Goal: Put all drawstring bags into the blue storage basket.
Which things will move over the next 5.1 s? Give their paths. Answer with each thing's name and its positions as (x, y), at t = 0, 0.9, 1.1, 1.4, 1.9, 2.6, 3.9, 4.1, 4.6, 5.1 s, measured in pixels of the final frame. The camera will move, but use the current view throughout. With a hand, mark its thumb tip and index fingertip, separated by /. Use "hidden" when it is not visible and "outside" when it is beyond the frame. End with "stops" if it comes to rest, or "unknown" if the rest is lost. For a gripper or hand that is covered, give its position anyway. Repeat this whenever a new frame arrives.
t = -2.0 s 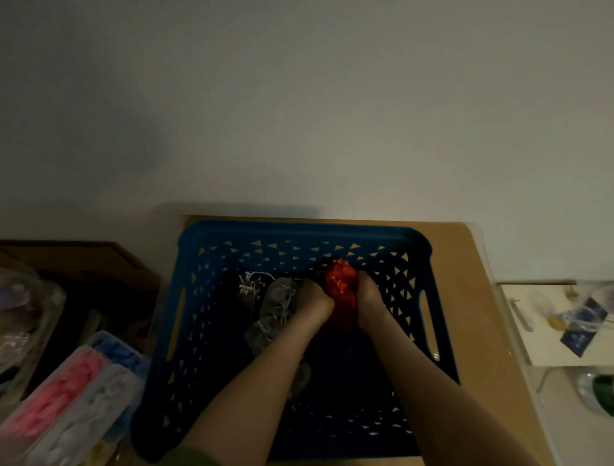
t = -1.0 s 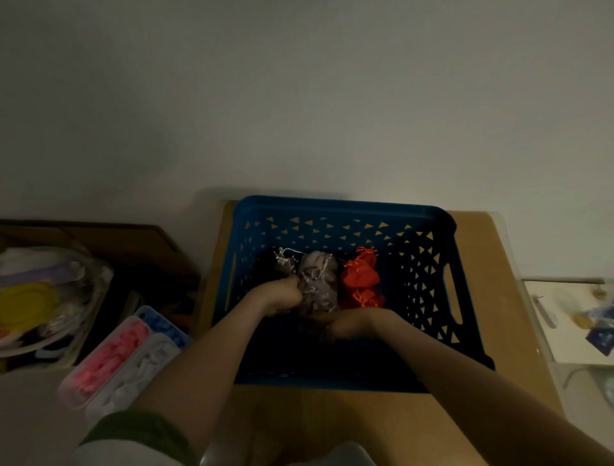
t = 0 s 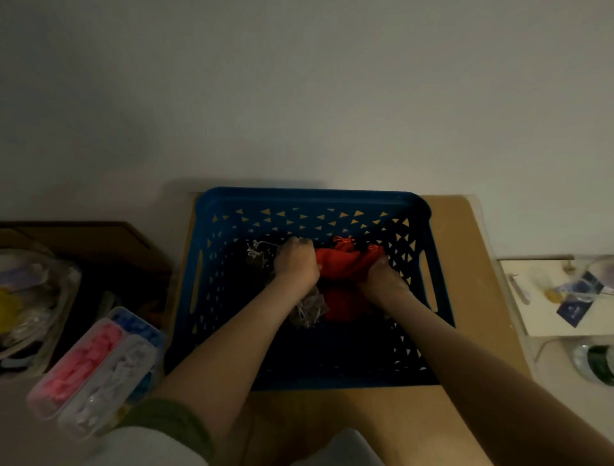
red drawstring bag: (345, 264) (345, 278) (345, 270) (341, 262) (341, 263) (344, 271) (342, 264) (338, 265) stops
red drawstring bag: (343, 305) (343, 305) (343, 305) (343, 305) (343, 305) (343, 305) (346, 303) (344, 301) (343, 304) (334, 328)
left hand: (317, 263)/(307, 247) (323, 260)/(319, 231) (331, 262)/(329, 239) (343, 275)/(330, 258) (332, 265)/(316, 264) (339, 275)/(333, 283) (334, 277)/(319, 254) (325, 284)/(320, 274) (299, 276)/(293, 279) (314, 317)/(296, 311)
right hand: (360, 283)/(377, 266) (363, 287)/(352, 275) (351, 279)/(358, 256) (344, 277)/(356, 262) (354, 301)/(354, 276) (347, 256)/(348, 260) (356, 301)/(352, 284) (352, 299)/(352, 283) (355, 293)/(349, 281) (330, 302)/(326, 290)

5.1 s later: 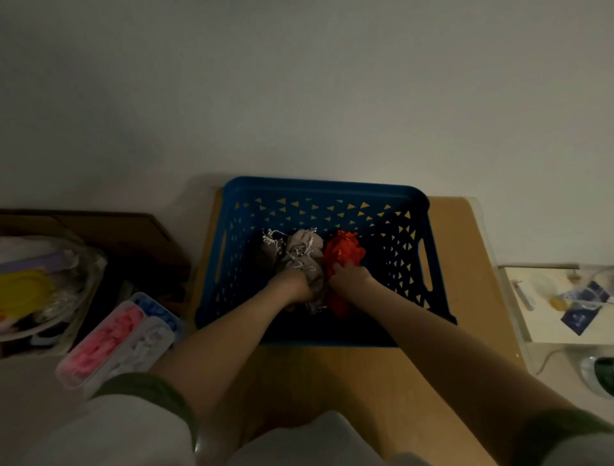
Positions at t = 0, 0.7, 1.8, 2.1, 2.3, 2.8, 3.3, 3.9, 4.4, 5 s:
red drawstring bag: (340, 296) (344, 293) (340, 290) (337, 276) (335, 273) (336, 275) (341, 272) stops
gray drawstring bag: (311, 297) (313, 302) (309, 301) (308, 301) (304, 306) (310, 310) (305, 300) (311, 298) (299, 303) (298, 301)
left hand: (321, 297)/(305, 293) (292, 273)/(290, 272) (302, 310)/(304, 305) (309, 304)/(310, 298) (303, 277)/(299, 284) (310, 317)/(319, 308) (292, 313)/(297, 307) (302, 309)/(304, 299) (283, 319)/(276, 331) (274, 310)/(285, 296)
right hand: (336, 285)/(333, 277) (354, 296)/(345, 278) (351, 294)/(337, 279) (344, 278)/(338, 261) (345, 278)/(339, 256) (341, 293)/(329, 270) (336, 308)/(308, 284) (320, 292)/(318, 294) (298, 305)/(308, 294) (316, 313)/(298, 304)

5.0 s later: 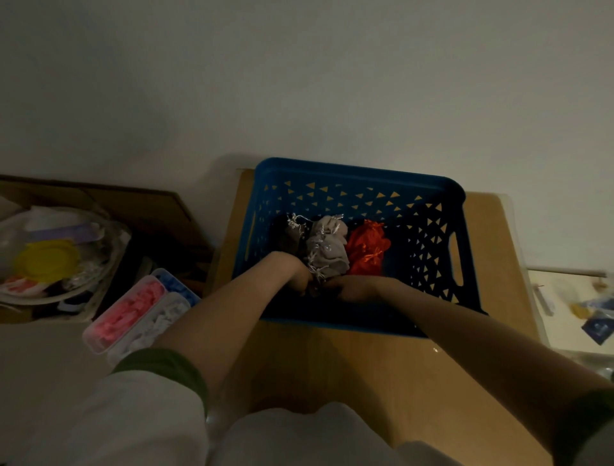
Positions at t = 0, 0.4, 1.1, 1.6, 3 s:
left hand: (297, 294)/(306, 282) (299, 303)/(310, 296) (298, 286)/(315, 284) (303, 297)/(311, 294) (301, 311)/(294, 306)
right hand: (337, 301)/(320, 290) (342, 307)/(328, 299) (324, 293)/(317, 274) (333, 302)/(328, 296) (333, 300)/(319, 288)

